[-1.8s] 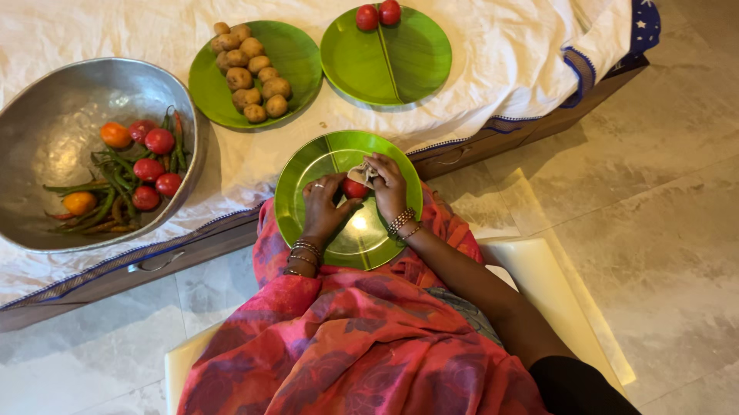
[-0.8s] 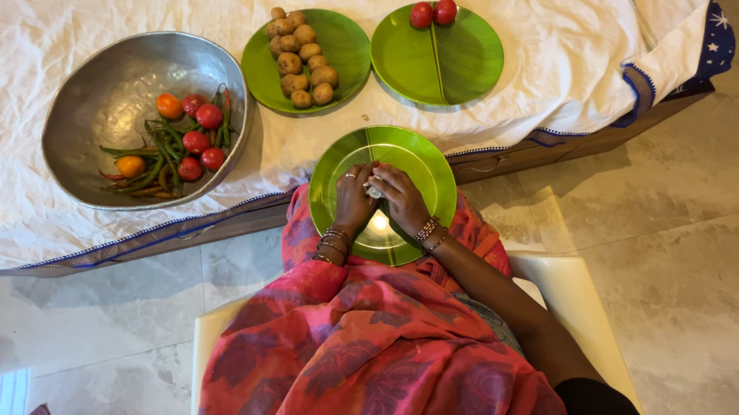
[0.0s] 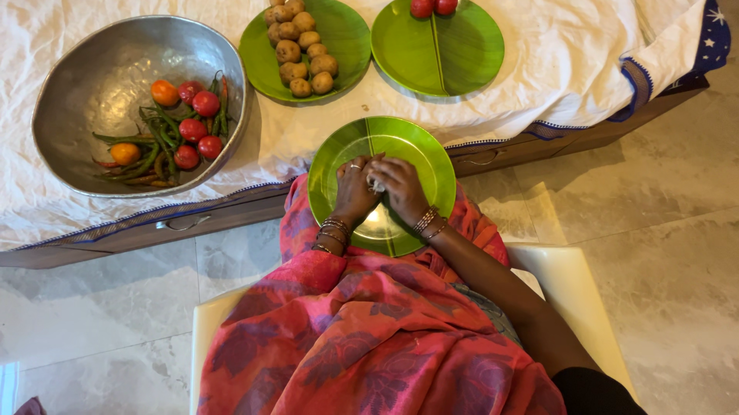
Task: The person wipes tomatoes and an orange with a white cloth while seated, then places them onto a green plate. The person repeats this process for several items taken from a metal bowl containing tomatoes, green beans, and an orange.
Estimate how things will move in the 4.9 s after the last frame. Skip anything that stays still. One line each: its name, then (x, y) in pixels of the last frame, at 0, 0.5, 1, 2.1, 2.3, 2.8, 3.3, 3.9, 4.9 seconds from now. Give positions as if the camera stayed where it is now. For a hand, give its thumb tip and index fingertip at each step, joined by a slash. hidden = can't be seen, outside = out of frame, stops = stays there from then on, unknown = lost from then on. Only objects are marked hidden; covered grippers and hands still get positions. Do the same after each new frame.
small white cloth: (376, 182) (396, 159) (377, 179) (397, 158) (382, 172) (394, 164) (372, 187) (366, 194) (375, 173)
left hand: (385, 183)/(382, 152) (394, 188)/(382, 155) (387, 188)/(383, 159) (391, 191)/(382, 156) (392, 195)/(381, 159) (388, 192)/(382, 158) (386, 197)/(380, 162) (382, 188)/(380, 154) (385, 187)/(373, 159)
right hand: (382, 179)/(371, 172) (403, 170)/(396, 151) (395, 175)/(379, 164) (408, 173)/(398, 158) (395, 175)/(383, 163) (405, 178)/(394, 162) (385, 182)/(370, 173) (376, 192)/(365, 183) (387, 175)/(374, 159)

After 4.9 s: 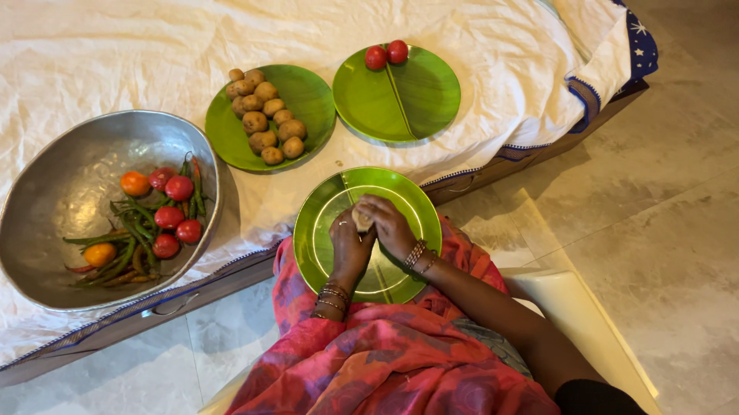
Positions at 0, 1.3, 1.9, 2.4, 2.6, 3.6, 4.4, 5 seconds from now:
red tomato: hidden (365, 226) (367, 222) (368, 219) (367, 218) (359, 214) (356, 214) (367, 218)
small white cloth: (361, 218) (367, 222) (360, 234) (371, 208) (363, 233) (367, 214) (362, 224) (371, 206)
right hand: (374, 218)/(359, 206) (380, 221)/(365, 209) (373, 228)/(356, 223) (382, 213)/(369, 197) (372, 227)/(359, 222) (382, 217)/(367, 202) (371, 221)/(359, 213) (381, 211)/(369, 197)

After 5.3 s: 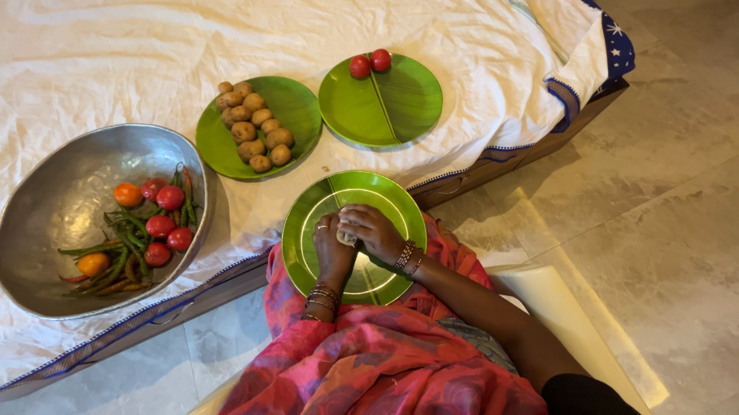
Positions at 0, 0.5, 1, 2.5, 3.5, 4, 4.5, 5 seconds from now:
red tomato: (352, 220) (349, 218) (353, 219) (349, 221) (319, 218) (318, 165) (380, 89) (386, 81)
small white cloth: (346, 235) (353, 211) (359, 207) (356, 208) (349, 228) hidden hidden hidden
left hand: (356, 233)/(343, 210) (363, 231)/(339, 207) (363, 235)/(341, 207) (358, 233)/(336, 207) (330, 223)/(308, 206) (330, 174)/(310, 161) (389, 106)/(373, 83) (396, 106)/(375, 81)
right hand: (358, 230)/(342, 226) (365, 214)/(352, 201) (369, 213)/(356, 199) (370, 218)/(359, 208) (358, 228)/(347, 214) (323, 230)/(315, 222) (317, 232)/(307, 227) (319, 230)/(307, 226)

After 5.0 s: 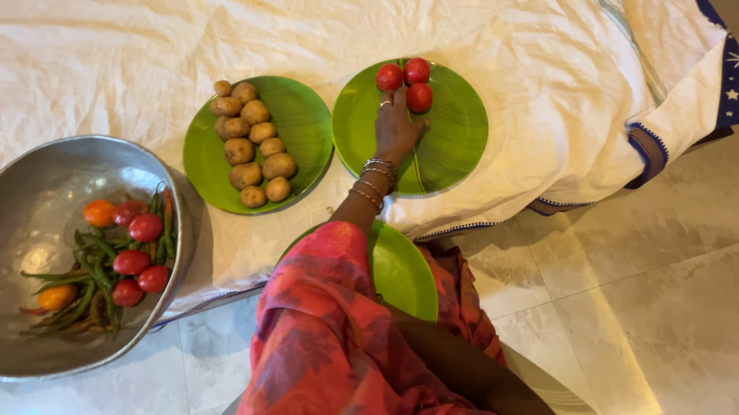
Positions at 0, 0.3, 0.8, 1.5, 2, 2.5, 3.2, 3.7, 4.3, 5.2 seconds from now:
red tomato: (146, 228) (146, 228) (146, 228) (152, 213) (164, 188) (340, 257) (349, 258) (351, 262) (354, 265) (353, 268)
small white cloth: hidden (301, 272) (298, 278) (301, 283) (307, 284) (355, 259) (359, 252) (360, 246) (363, 252) (350, 268)
left hand: (425, 124)/(404, 90) (359, 141)/(354, 120) (106, 196)/(92, 179) (161, 205)/(146, 204) (182, 190)/(158, 177) (351, 270)/(332, 243) (359, 273)/(338, 248) (359, 280)/(343, 251) (357, 282)/(348, 254) (355, 285)/(345, 253)
right hand: (313, 275)/(300, 270) (313, 272)/(300, 268) (312, 284)/(299, 265) (329, 292)/(305, 281) (326, 291)/(312, 283) (374, 262)/(358, 243) (377, 260)/(364, 244) (378, 257)/(364, 241) (376, 258)/(361, 244) (369, 265)/(349, 260)

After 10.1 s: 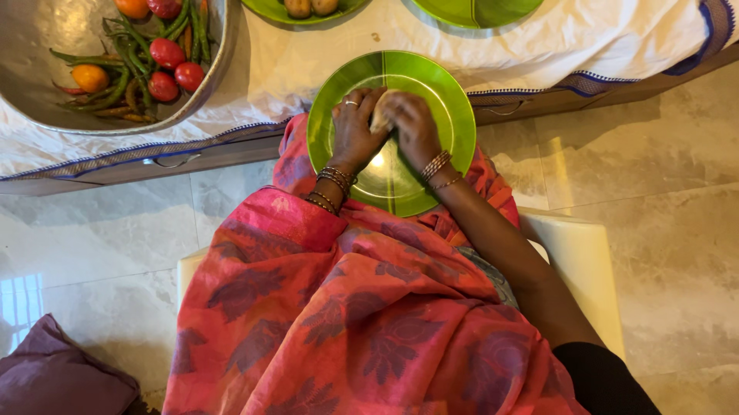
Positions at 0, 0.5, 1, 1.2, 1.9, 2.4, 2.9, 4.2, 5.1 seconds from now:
small white cloth: (382, 111) (378, 114) (394, 103) (378, 114) (382, 115) (389, 108) (405, 106) (414, 101) (402, 108)
right hand: (401, 111)/(381, 105) (392, 124)/(378, 114) (407, 106)/(397, 91) (387, 123)/(375, 114) (395, 126)/(379, 111) (405, 114)/(387, 99) (417, 110)/(408, 100) (426, 102)/(416, 91) (410, 113)/(400, 88)

